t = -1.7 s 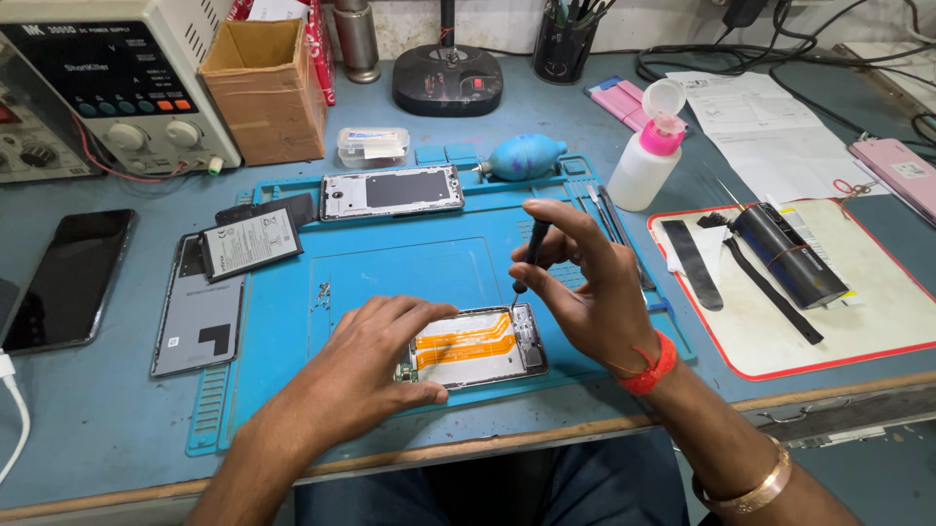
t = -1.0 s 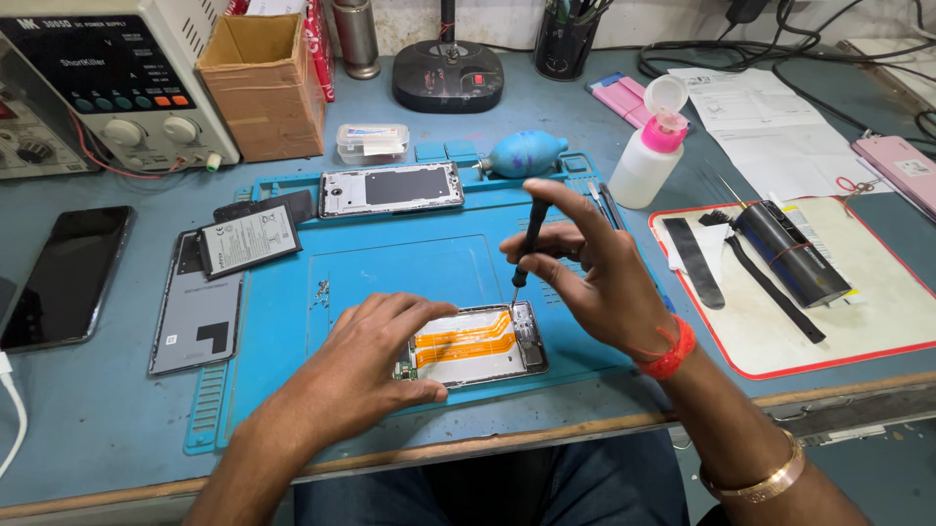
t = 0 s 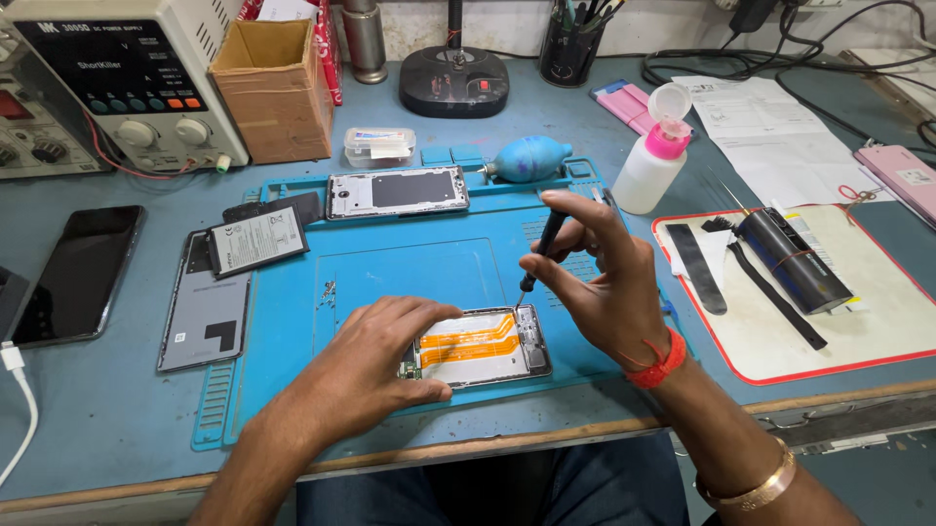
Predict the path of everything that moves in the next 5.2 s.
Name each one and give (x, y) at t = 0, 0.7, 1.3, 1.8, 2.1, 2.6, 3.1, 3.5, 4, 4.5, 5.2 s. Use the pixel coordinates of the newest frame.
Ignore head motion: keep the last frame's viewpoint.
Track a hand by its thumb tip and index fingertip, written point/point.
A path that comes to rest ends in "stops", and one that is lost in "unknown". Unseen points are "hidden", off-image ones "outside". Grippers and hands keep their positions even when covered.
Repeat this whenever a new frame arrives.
right hand: (522, 263)/(546, 193) (525, 268)/(533, 195) (529, 261)/(540, 188) (536, 249)/(554, 184) (527, 265)/(544, 189) (537, 261)/(540, 194) (529, 266)/(535, 198) (522, 274)/(522, 203) (531, 270)/(531, 202) (529, 273)/(547, 194) (538, 273)/(537, 198)

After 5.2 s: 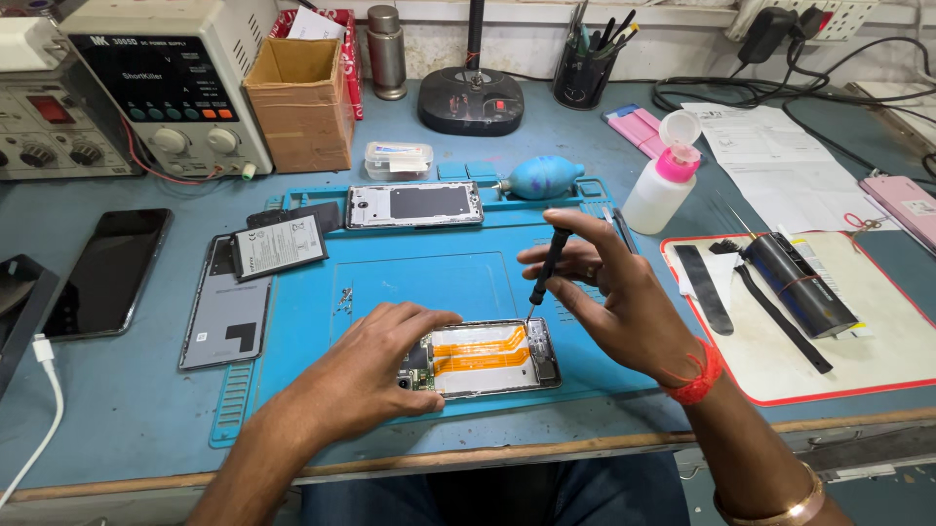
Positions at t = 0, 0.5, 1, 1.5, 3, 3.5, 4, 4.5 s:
left hand: (444, 412)/(460, 319) (450, 399)/(454, 314) (523, 336)/(521, 307) (522, 326)/(519, 320) (339, 306)/(341, 288) (329, 308)/(340, 287) (362, 319)/(362, 287) (451, 423)/(461, 327)

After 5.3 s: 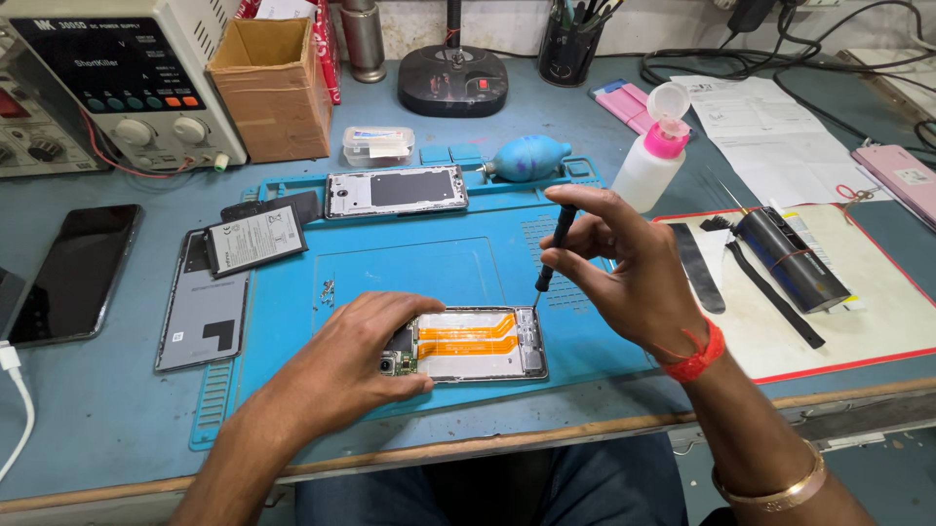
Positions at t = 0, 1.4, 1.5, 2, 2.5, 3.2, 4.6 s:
left hand: (427, 388)/(441, 306) (430, 390)/(443, 307) (428, 392)/(443, 309) (431, 392)/(444, 310) (430, 392)/(442, 308) (431, 395)/(442, 312) (466, 404)/(456, 397)

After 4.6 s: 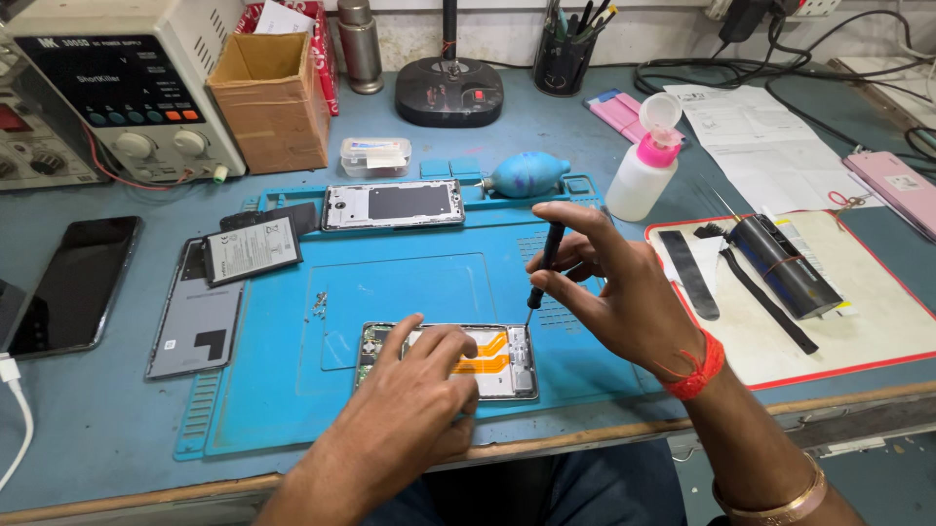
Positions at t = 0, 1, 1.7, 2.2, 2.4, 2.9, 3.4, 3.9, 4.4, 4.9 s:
black precision screwdriver: (546, 264) (539, 262) (538, 264) (541, 263) (538, 266) (539, 262) (547, 257) (534, 266) (530, 273) (529, 275)
left hand: (464, 413)/(454, 405) (465, 407)/(462, 323) (465, 409)/(464, 322) (466, 411)/(467, 325) (466, 412)/(466, 327) (493, 371)/(481, 324) (521, 332)/(518, 316) (425, 324)/(423, 318) (308, 312)/(313, 301) (303, 316)/(307, 304)
right hand: (537, 284)/(541, 208) (534, 289)/(535, 207) (540, 289)/(534, 211) (533, 291)/(539, 210) (535, 287)/(531, 211) (532, 286)/(536, 205) (538, 280)/(549, 197) (520, 291)/(535, 208) (520, 295)/(528, 216) (518, 297)/(524, 218)

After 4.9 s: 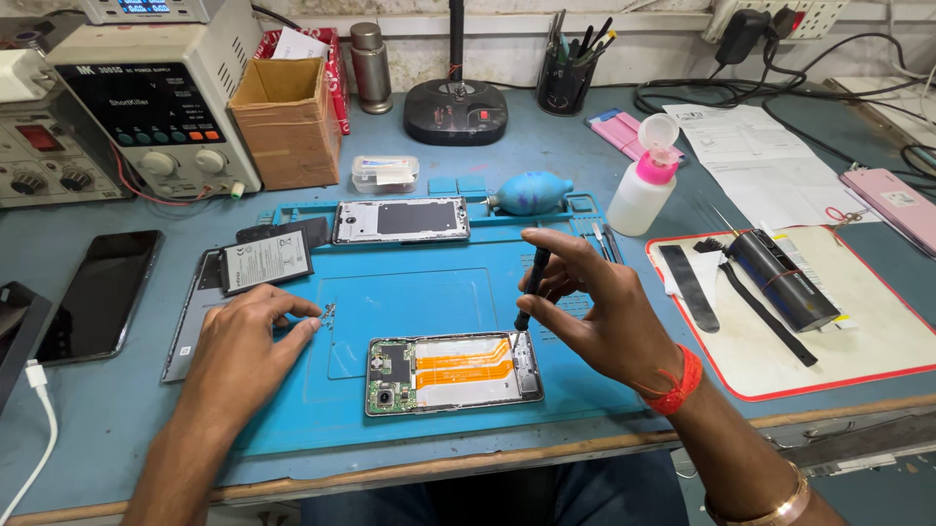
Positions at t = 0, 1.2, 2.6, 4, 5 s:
left hand: (312, 328)/(316, 315) (450, 436)/(457, 332) (428, 430)/(438, 325) (425, 420)/(440, 325) (420, 421)/(439, 329)
right hand: (522, 309)/(527, 233) (517, 321)/(506, 257) (526, 313)/(530, 230) (531, 314)/(527, 229) (527, 317)/(522, 237)

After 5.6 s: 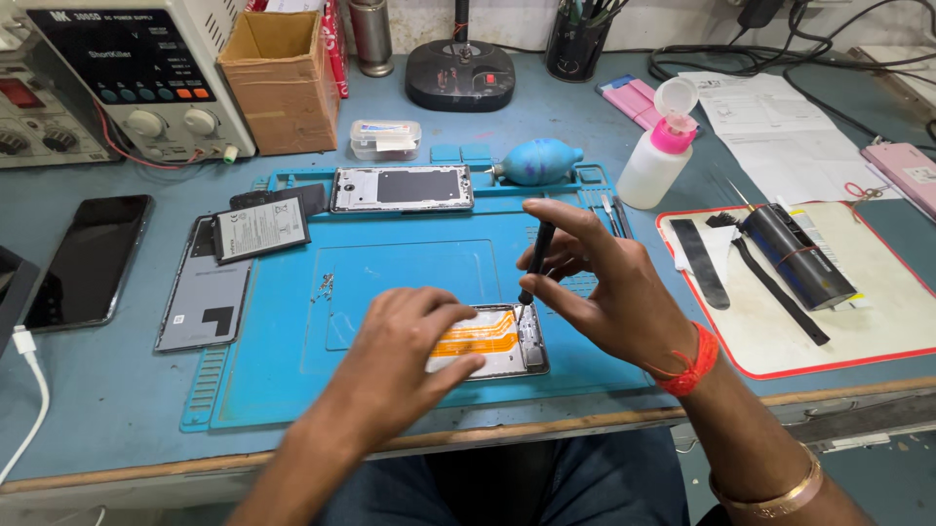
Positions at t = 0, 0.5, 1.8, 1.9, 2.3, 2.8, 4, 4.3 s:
black precision screwdriver: (535, 262) (546, 258) (552, 257) (550, 257) (554, 260) (554, 273) (563, 264) (555, 275)
left hand: (481, 361)/(470, 314) (518, 336)/(515, 307) (344, 305)/(334, 301) (343, 304)/(333, 300) (343, 301)/(337, 297) (407, 371)/(403, 297) (383, 389)/(380, 290) (381, 404)/(394, 293)
right hand: (525, 288)/(532, 201) (536, 284)/(546, 196) (540, 284)/(548, 198) (537, 284)/(547, 198) (534, 286)/(549, 201) (539, 290)/(545, 226) (544, 273)/(557, 211) (551, 290)/(544, 229)

